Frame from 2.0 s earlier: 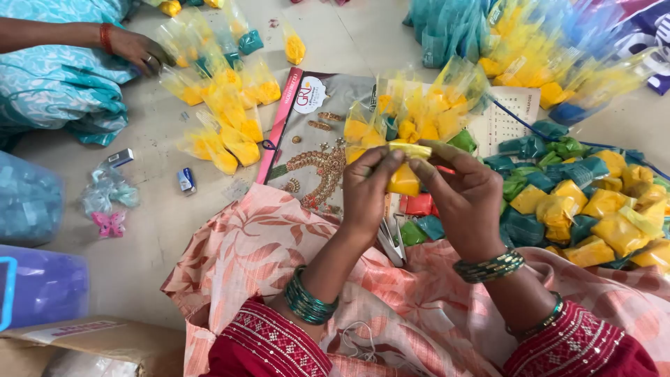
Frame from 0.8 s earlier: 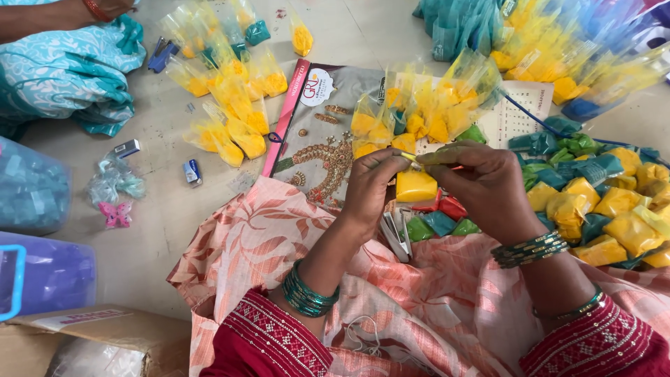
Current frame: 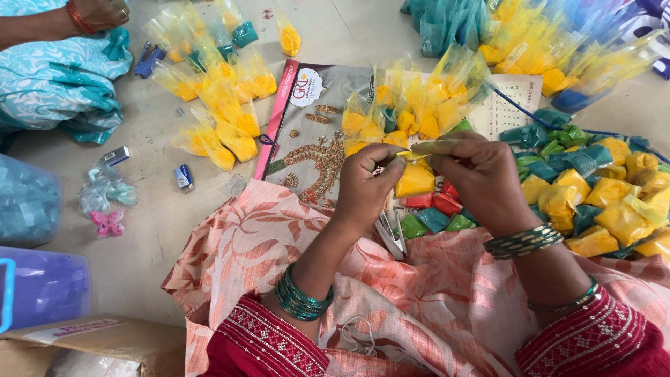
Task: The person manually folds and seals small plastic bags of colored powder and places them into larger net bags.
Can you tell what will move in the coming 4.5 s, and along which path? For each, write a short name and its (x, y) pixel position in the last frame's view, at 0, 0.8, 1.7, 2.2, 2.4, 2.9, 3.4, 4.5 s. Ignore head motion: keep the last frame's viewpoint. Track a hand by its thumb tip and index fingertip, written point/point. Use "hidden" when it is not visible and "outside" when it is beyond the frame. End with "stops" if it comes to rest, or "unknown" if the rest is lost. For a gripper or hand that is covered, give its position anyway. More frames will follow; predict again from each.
small yellow powder bag: (415, 177) (411, 170) (408, 174) (402, 171) (402, 179) (389, 190) (384, 194) (412, 181)
left hand: (403, 162)/(404, 158) (401, 156)/(407, 151) (405, 162)/(404, 154) (407, 172)/(403, 152) (380, 149)/(386, 136) (369, 151)/(376, 146) (364, 148)/(373, 145) (406, 161)/(410, 164)
right hand: (433, 164)/(420, 147) (426, 155)/(426, 151) (421, 162)/(422, 155) (423, 167)/(422, 162) (414, 176)/(417, 171) (399, 194)/(402, 194) (395, 198)/(392, 192) (435, 179)/(430, 167)

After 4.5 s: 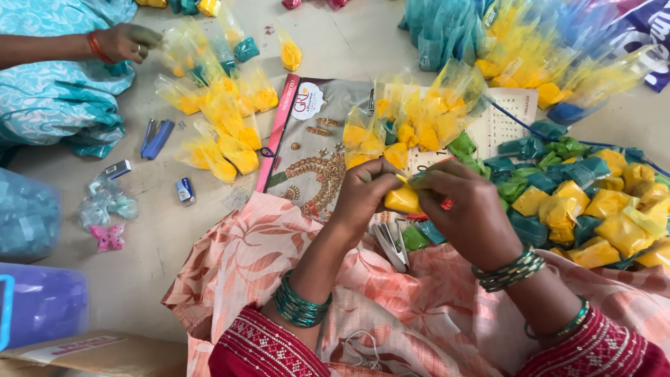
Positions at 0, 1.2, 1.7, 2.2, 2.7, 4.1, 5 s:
small yellow powder bag: (403, 197) (392, 189) (390, 187) (405, 170) (394, 171) (386, 173) (395, 174)
silver and white stapler: (392, 245) (392, 245) (392, 245) (392, 245) (392, 245) (422, 202) (435, 201)
left hand: (397, 177)/(401, 180) (407, 189)/(395, 182) (405, 186)/(396, 177) (412, 175)/(413, 164) (409, 168)/(410, 162) (398, 170)/(402, 165) (408, 189)/(411, 177)
right hand: (425, 195)/(420, 183) (413, 203)/(420, 185) (410, 202)/(415, 183) (426, 175)/(428, 174) (412, 185)/(413, 180) (416, 216)/(409, 195) (422, 208)/(419, 186)

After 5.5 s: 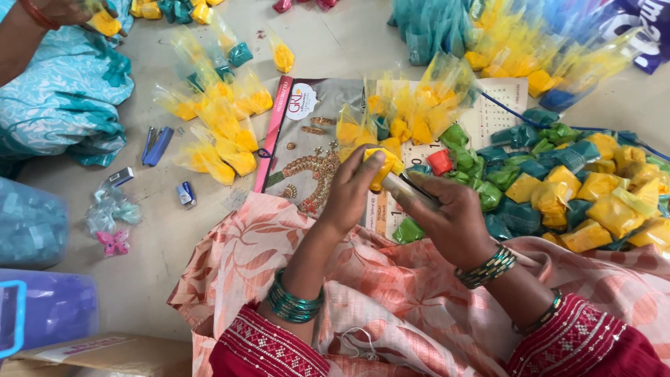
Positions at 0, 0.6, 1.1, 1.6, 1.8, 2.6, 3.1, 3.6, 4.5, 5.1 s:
small yellow powder bag: (383, 165) (368, 166) (528, 141) hidden hidden hidden hidden hidden hidden hidden
silver and white stapler: (408, 191) (382, 230) (391, 241) stops
small yellow powder bag: (392, 146) (392, 146) (392, 146) (392, 146) (392, 146) (399, 163) (417, 169) (437, 188) (465, 155) (455, 161)
left hand: (378, 155)/(388, 157) (352, 154)/(362, 149) (378, 159)/(394, 162) (355, 162)/(362, 158) (355, 165)/(360, 161) (381, 160)/(399, 149) (398, 174)/(413, 164) (419, 190)/(426, 193) (422, 183)/(433, 182) (421, 191)/(427, 184)
right hand: (403, 198)/(403, 179) (372, 227)/(395, 221) (560, 144)/(568, 142) (546, 127)/(546, 130) (408, 187)/(397, 178) (436, 171)/(436, 154) (433, 143)/(439, 137) (441, 148)/(444, 141) (483, 128)/(493, 122) (483, 136)/(493, 124)

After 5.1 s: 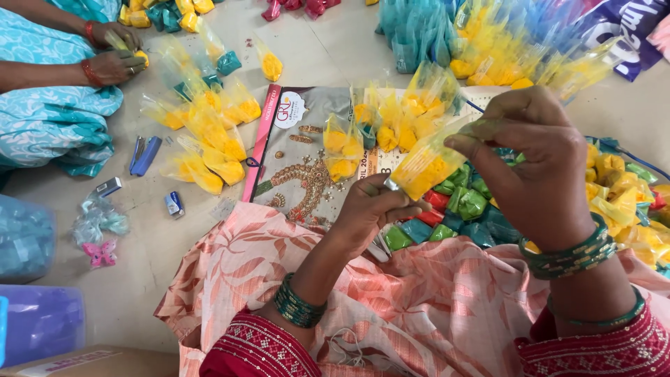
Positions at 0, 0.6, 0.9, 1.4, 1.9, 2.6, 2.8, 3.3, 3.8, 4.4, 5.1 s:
small yellow powder bag: (424, 170) (410, 181) (400, 181) (380, 166) (374, 166) (389, 173) (409, 164) (409, 168) (404, 165) (389, 201) (377, 243)
left hand: (403, 195)/(409, 189) (412, 213)/(408, 157) (411, 210)/(416, 182) (395, 189)/(393, 164) (395, 188)/(392, 164) (408, 195)/(400, 152) (404, 190)/(381, 165) (401, 193)/(396, 172) (397, 185)/(388, 170) (392, 179)/(390, 171) (354, 160)/(351, 157)
right hand: (457, 143)/(466, 131) (437, 174)/(428, 161) (427, 176)/(430, 139) (394, 196)/(402, 179) (385, 191)/(400, 170) (397, 182)/(400, 175) (423, 165)/(424, 162) (411, 196)/(414, 160) (407, 195)/(408, 167) (411, 184)/(411, 171) (391, 276)/(373, 229)

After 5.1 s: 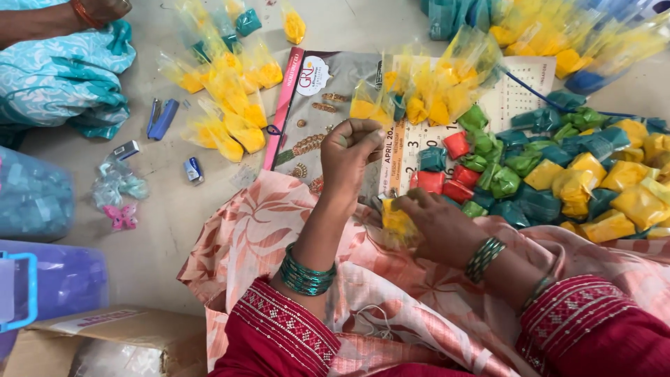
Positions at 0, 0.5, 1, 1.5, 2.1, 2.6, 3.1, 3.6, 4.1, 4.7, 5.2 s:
small yellow powder bag: (397, 218) (403, 190) (443, 149) (424, 123) (435, 127) (429, 143) (418, 158) (415, 158) (417, 162) (420, 168) (423, 170)
left hand: (380, 132)/(377, 128) (384, 134)/(383, 130) (445, 175)/(431, 135) (430, 146)/(405, 120) (424, 147)/(417, 131) (419, 142)/(413, 131) (419, 143)/(412, 137) (408, 136)/(398, 130) (413, 134)/(403, 130) (410, 134)/(418, 124) (416, 141)/(419, 120)
right hand: (409, 250)/(394, 204) (418, 186)/(416, 178) (483, 120)/(466, 122) (444, 152)/(447, 131) (453, 140)/(455, 130) (448, 144)/(449, 136) (441, 150)/(439, 145) (445, 148)/(450, 136) (441, 141)/(435, 129) (450, 137)/(447, 128) (446, 138)/(441, 130)

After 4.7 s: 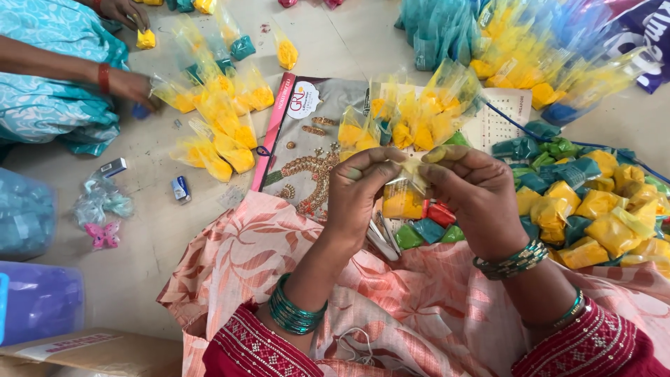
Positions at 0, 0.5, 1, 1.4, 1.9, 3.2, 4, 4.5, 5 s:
small yellow powder bag: (403, 199) (406, 201) (403, 211) (407, 199) (400, 204) (398, 200) (404, 179) (388, 195) (389, 190)
left hand: (394, 166)/(401, 156) (400, 172)/(403, 152) (389, 166)/(394, 167) (409, 177)/(402, 153) (401, 169)/(401, 167) (401, 172)/(399, 154) (377, 161)/(383, 160) (356, 157)/(361, 153) (355, 165)/(360, 160)
right hand: (433, 170)/(430, 161) (429, 171)/(423, 163) (436, 171)/(420, 169) (423, 173)/(422, 161) (421, 175)/(416, 163) (418, 172)/(415, 166) (415, 170)/(416, 168) (397, 191)/(400, 190) (398, 183)/(400, 183)

